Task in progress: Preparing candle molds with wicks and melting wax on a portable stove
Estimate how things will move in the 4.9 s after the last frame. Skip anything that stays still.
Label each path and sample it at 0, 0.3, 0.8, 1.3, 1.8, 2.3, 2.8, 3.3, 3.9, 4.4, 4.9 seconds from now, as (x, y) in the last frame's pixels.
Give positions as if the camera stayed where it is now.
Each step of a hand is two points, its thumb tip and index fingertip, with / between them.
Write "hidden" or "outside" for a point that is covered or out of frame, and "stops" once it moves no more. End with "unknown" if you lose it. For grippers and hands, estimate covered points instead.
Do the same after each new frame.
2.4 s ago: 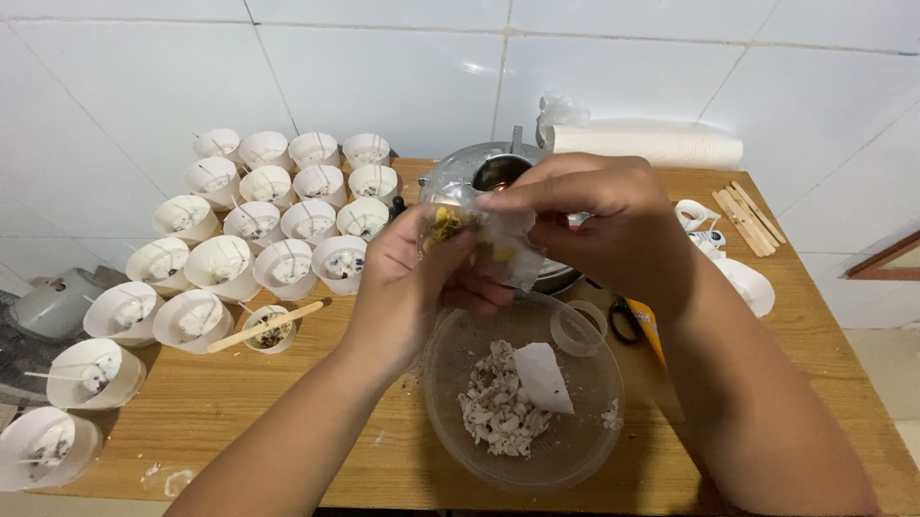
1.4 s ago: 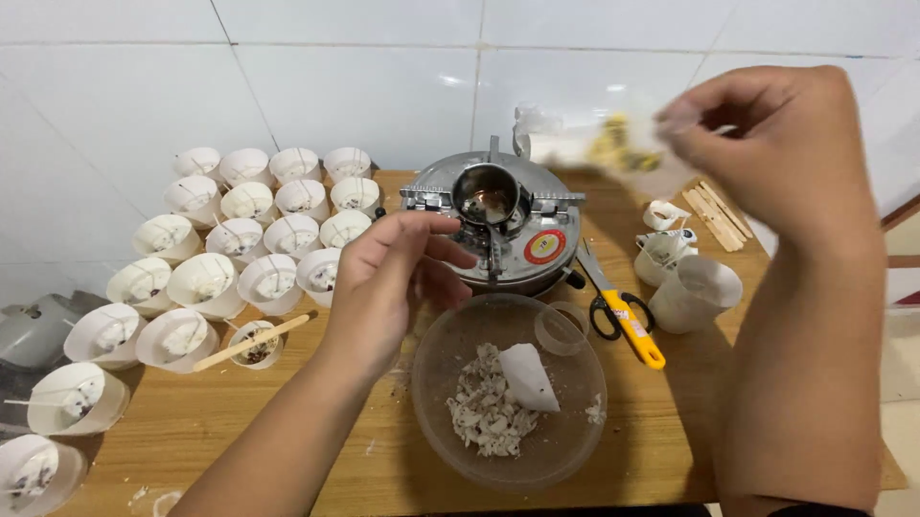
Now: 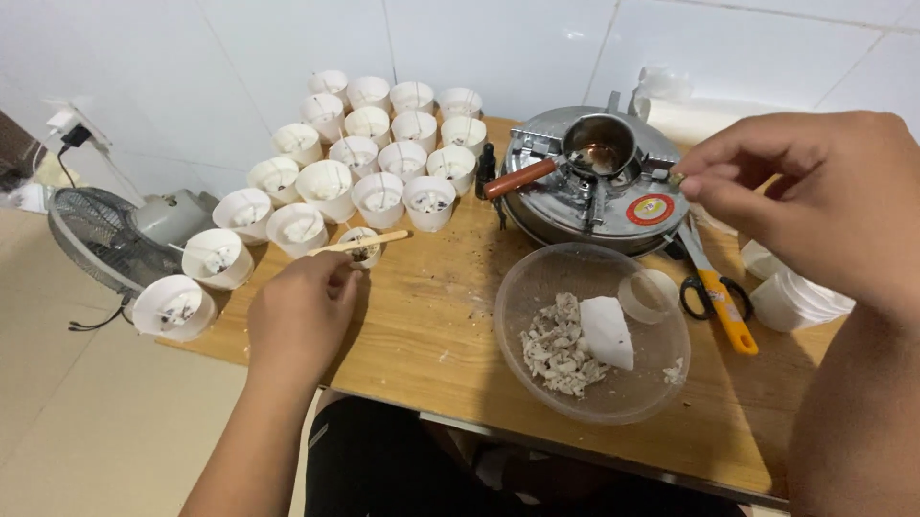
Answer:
small candle cup with wick and wooden stick: (361, 247) (360, 247) (371, 255) (456, 303) (536, 365) (592, 419) (659, 391) (667, 379) (672, 388) stops
clear plastic bowl of wax pieces: (591, 332) (591, 332) (591, 332) (591, 332) (525, 307) (484, 282) stops
small dried flower bud: (676, 180) (655, 203) (689, 194) hidden hidden hidden hidden (716, 386) (672, 383) (670, 387) (680, 381)
left hand: (352, 279)/(353, 272) (354, 271)/(354, 277) (358, 279)/(356, 290) (428, 340)/(431, 333) (496, 398)/(506, 401) (546, 487)/(565, 460) (614, 405)/(647, 407) (657, 411)/(660, 381) (662, 383)/(663, 382) (666, 388)/(670, 390) (676, 385)/(678, 386)
right hand: (686, 185)/(683, 177) (663, 204)/(656, 206) (694, 201)/(692, 195) (718, 367)/(721, 383) (616, 345)/(620, 355) (627, 301)/(620, 295) (738, 355)/(740, 342) (720, 392)/(730, 390) (697, 399)/(691, 399) (678, 392)/(677, 391) (689, 389)/(689, 384)

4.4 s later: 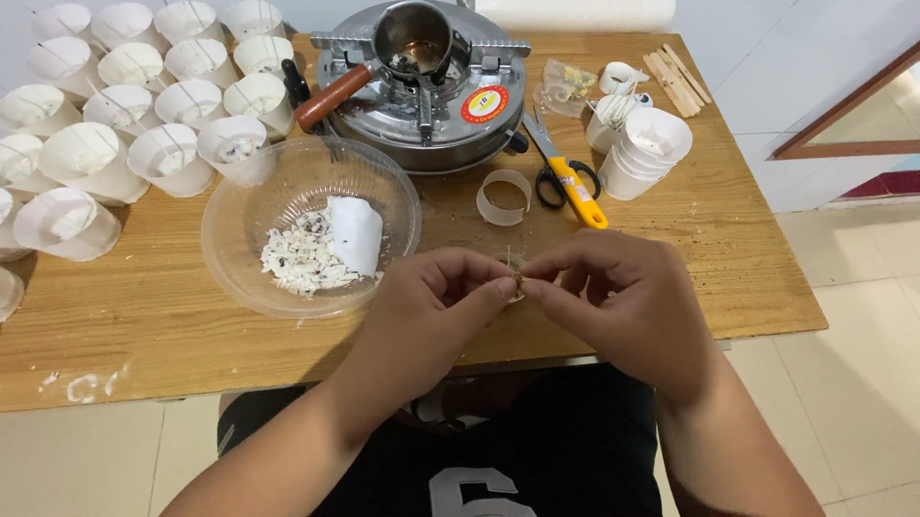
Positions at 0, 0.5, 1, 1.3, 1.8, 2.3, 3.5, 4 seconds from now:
left hand: (513, 283)/(521, 284) (522, 278)/(529, 277) (522, 274)/(529, 270) (522, 275)/(533, 271) (483, 286)/(497, 258) (471, 285)/(491, 275) stops
right hand: (524, 284)/(524, 283) (533, 277)/(534, 273) (537, 268)/(533, 263) (533, 271)/(541, 274) (542, 248)/(532, 250) (535, 260)/(517, 264) (526, 238)/(499, 248) (525, 239)/(520, 276)

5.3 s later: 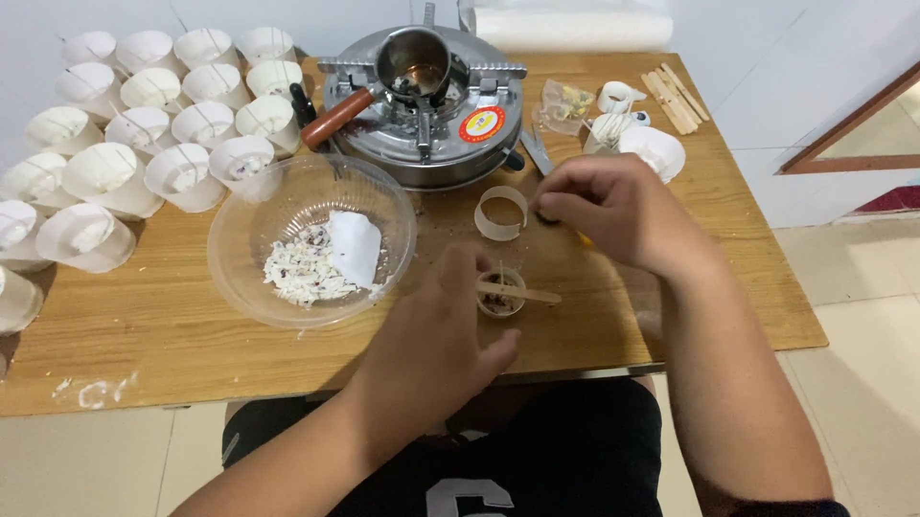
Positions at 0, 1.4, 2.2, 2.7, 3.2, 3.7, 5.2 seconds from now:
small candle cup with wick and wooden stick: (500, 293) (512, 292) (158, 306) (145, 298) (154, 256) (164, 249) (164, 249)
clear plastic bowl of wax pieces: (312, 240) (312, 240) (312, 240) (312, 240) (312, 240) (312, 240) (438, 259)
left hand: (511, 336)/(484, 276) (521, 317)/(504, 169) (164, 354)/(29, 146) (163, 319)/(22, 204) (158, 271)/(38, 178) (167, 268)/(43, 176) (362, 281)/(343, 217)
right hand: (544, 199)/(534, 213) (546, 197)/(536, 207) (532, 217)/(526, 215) (537, 221)/(527, 224) (533, 229)/(524, 232) (529, 229)/(520, 232) (536, 215)/(527, 206)

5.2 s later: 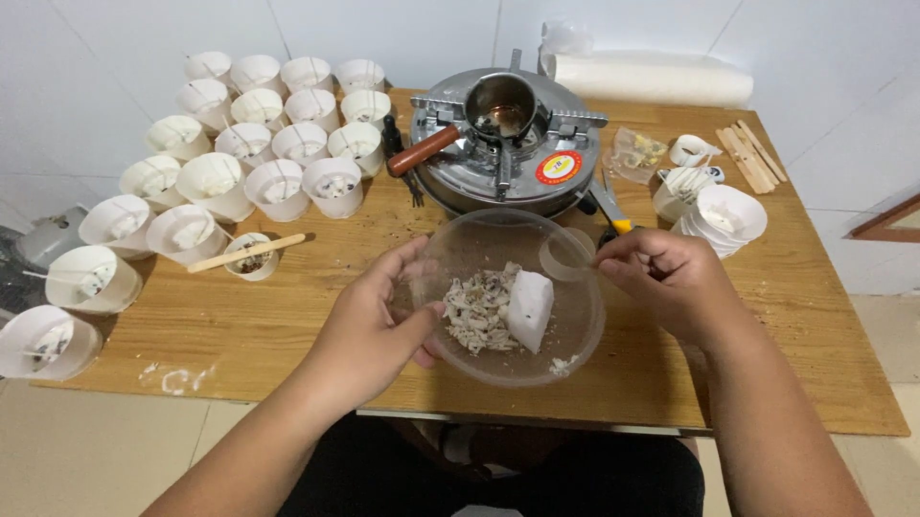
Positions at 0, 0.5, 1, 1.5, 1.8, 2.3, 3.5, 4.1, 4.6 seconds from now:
small steel pot with wooden handle: (500, 108) (500, 108) (500, 105) (506, 105) (524, 88) (520, 142) (486, 140) (488, 141) (487, 148)
metal spoon: hidden hidden hidden (523, 125) (560, 102) (546, 155) (524, 225) (528, 241) (518, 262)
left hand: (434, 311)/(419, 246) (439, 128)/(439, 107) (438, 157)/(432, 119) (451, 151)/(444, 135) (449, 151)/(455, 137) (452, 176)/(445, 159) (414, 159)/(411, 149) stops
right hand: (605, 263)/(596, 253) (613, 249)/(605, 246) (549, 169)/(534, 118) (523, 143)/(522, 125) (607, 105)/(587, 97) (620, 147)/(584, 169) (558, 193)/(540, 206) (556, 217)/(578, 227) (549, 223)/(557, 257)

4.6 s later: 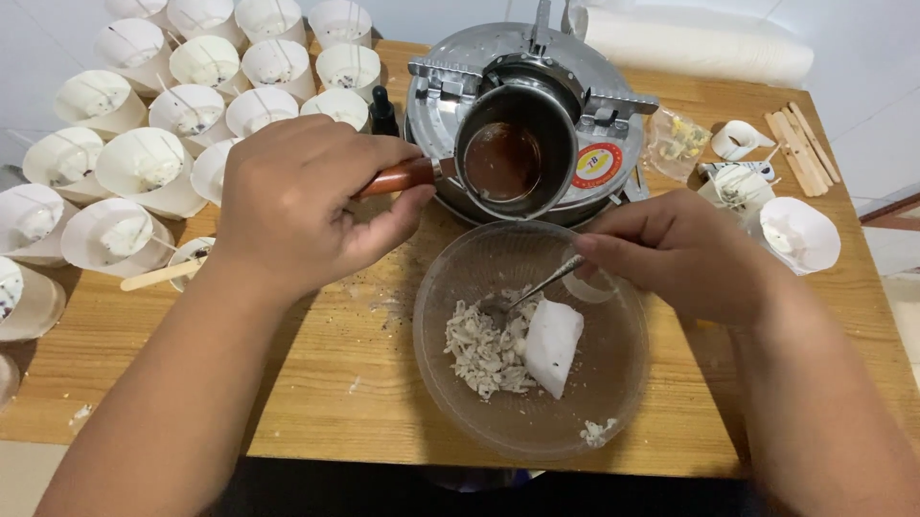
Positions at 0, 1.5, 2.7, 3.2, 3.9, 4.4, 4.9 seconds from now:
small steel pot with wooden handle: (515, 151) (533, 190) (539, 182) (542, 178) (532, 161) (537, 199) (534, 197)
metal spoon: (539, 286) (609, 182) (611, 193) (647, 161) (638, 185) (620, 196) (619, 188)
left hand: (426, 174)/(413, 161) (441, 207)/(431, 185) (446, 207)/(433, 186) (449, 210)/(433, 181) (438, 198)/(428, 162) (446, 223)/(433, 187) (438, 215)/(435, 190)
right hand: (580, 242)/(586, 282) (747, 200)/(713, 203) (701, 210)/(679, 200) (755, 183)/(702, 155) (745, 229)/(676, 210) (705, 164)/(649, 192) (718, 129)/(662, 166)

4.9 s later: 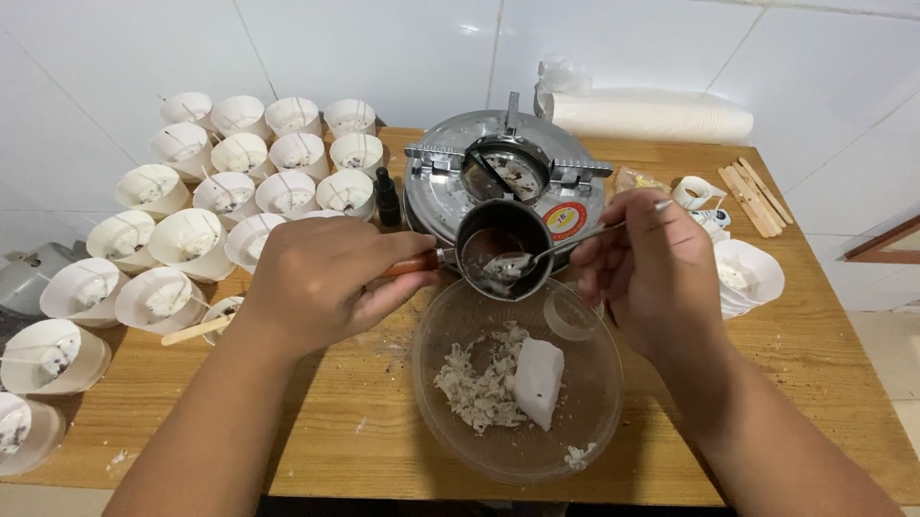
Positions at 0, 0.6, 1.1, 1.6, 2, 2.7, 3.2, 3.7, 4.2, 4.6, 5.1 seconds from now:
small steel pot with wooden handle: (503, 250) (502, 244) (498, 221) (411, 142) (420, 153) (446, 169) (429, 161) (435, 168) (438, 171) stops
metal spoon: (578, 240) (578, 261) (563, 232) (473, 104) (476, 120) (509, 138) (484, 131) (493, 140) (495, 143) (496, 142) (503, 147)
left hand: (427, 268)/(423, 249) (429, 263)/(423, 252) (428, 254)/(422, 231) (360, 191)/(339, 179) (363, 193)/(346, 182) (382, 208)/(366, 197) (370, 198)/(354, 189) (379, 205)/(361, 196) stops
right hand: (646, 191)/(610, 220) (612, 255)/(591, 260) (611, 249)/(581, 212) (587, 218)/(601, 182) (589, 271)/(589, 161) (592, 272)/(580, 168) (576, 272)/(607, 250) (575, 266)/(596, 264) (601, 282)/(591, 174) (586, 280)/(587, 169) (585, 272)/(591, 169)

